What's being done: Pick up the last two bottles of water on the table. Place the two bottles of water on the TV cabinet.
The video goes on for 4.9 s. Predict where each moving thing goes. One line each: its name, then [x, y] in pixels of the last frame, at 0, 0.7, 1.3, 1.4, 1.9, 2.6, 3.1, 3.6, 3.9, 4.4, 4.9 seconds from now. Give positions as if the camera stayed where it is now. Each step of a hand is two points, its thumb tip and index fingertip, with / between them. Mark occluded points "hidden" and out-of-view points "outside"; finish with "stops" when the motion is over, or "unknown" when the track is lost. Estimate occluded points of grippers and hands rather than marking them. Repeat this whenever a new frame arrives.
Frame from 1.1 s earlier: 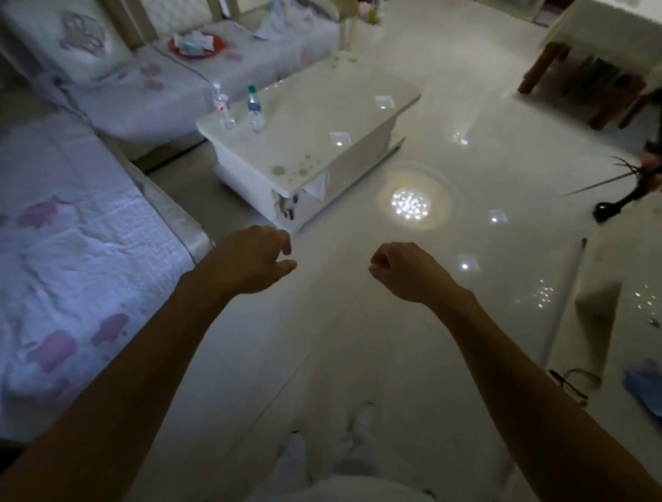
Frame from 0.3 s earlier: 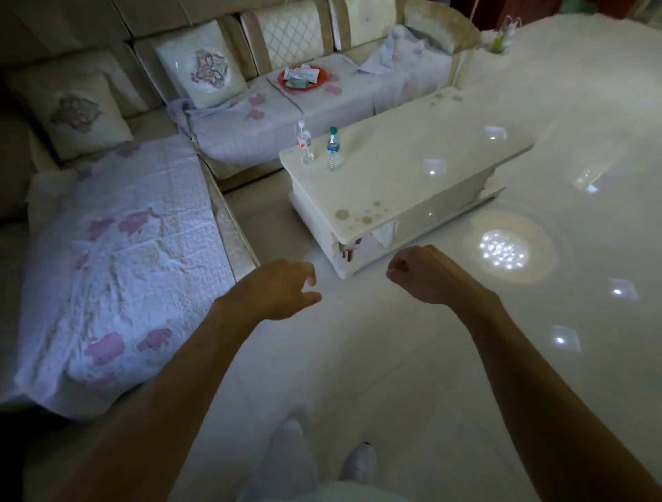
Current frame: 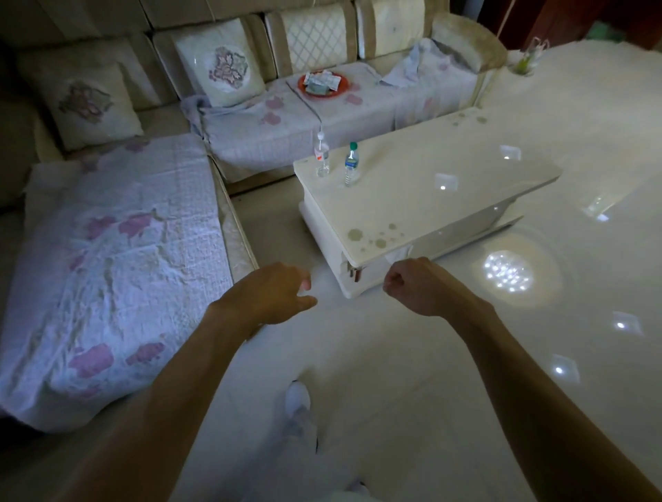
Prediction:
clear water bottle with white cap: [322, 155] [322, 155] [322, 155] [322, 155] [322, 155] [322, 155] [328, 147] [336, 140] [353, 134] [372, 186] [384, 295]
water bottle with green cap and blue label: [352, 165] [352, 165] [352, 165] [352, 165] [352, 165] [352, 165] [352, 163] [366, 145] [374, 143] [382, 220] [353, 352]
left hand: [318, 296]/[309, 284] [273, 171]/[270, 170] [308, 119]/[303, 123] [313, 115]/[308, 119] [313, 108]/[310, 112] [319, 154]/[320, 144] [330, 146]/[327, 139] [335, 137]/[340, 130] [347, 133]/[357, 124] [358, 185]/[383, 178] [356, 288]/[395, 293]
right hand: [388, 280]/[396, 290] [339, 181]/[346, 190] [358, 139]/[363, 141] [358, 133]/[363, 138] [350, 127]/[354, 133] [344, 164]/[360, 156] [343, 160]/[360, 161] [354, 139]/[375, 143] [360, 137]/[384, 142] [370, 204]/[397, 224] [352, 322]/[366, 369]

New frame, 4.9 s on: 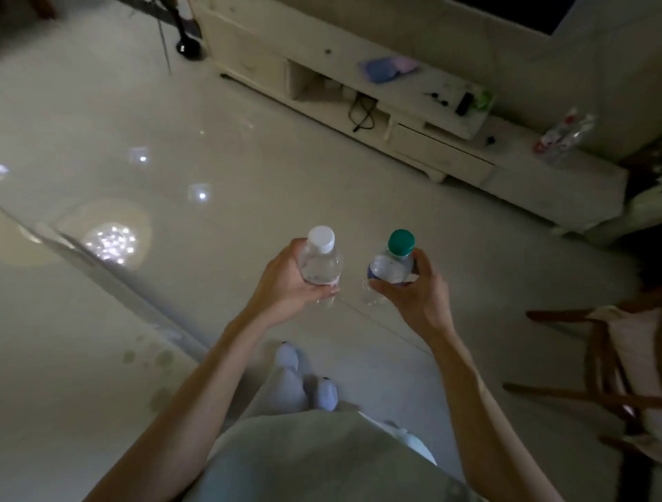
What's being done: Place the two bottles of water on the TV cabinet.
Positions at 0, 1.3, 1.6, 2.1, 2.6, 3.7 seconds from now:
clear water bottle with white cap: [322, 264] [551, 140] [622, 118] [626, 90] [609, 50] [555, 143]
water bottle with green cap and blue label: [389, 268] [584, 173] outside outside [638, 70] [569, 151]
left hand: [338, 288]/[322, 249] [563, 151]/[560, 127] [636, 133]/[628, 108] [645, 97]/[631, 78] [623, 53]/[612, 38] [563, 145]/[554, 135]
right hand: [369, 279]/[398, 250] [572, 169]/[602, 167] [651, 144]/outside [653, 106]/outside [628, 66]/[649, 64] [560, 151]/[574, 147]

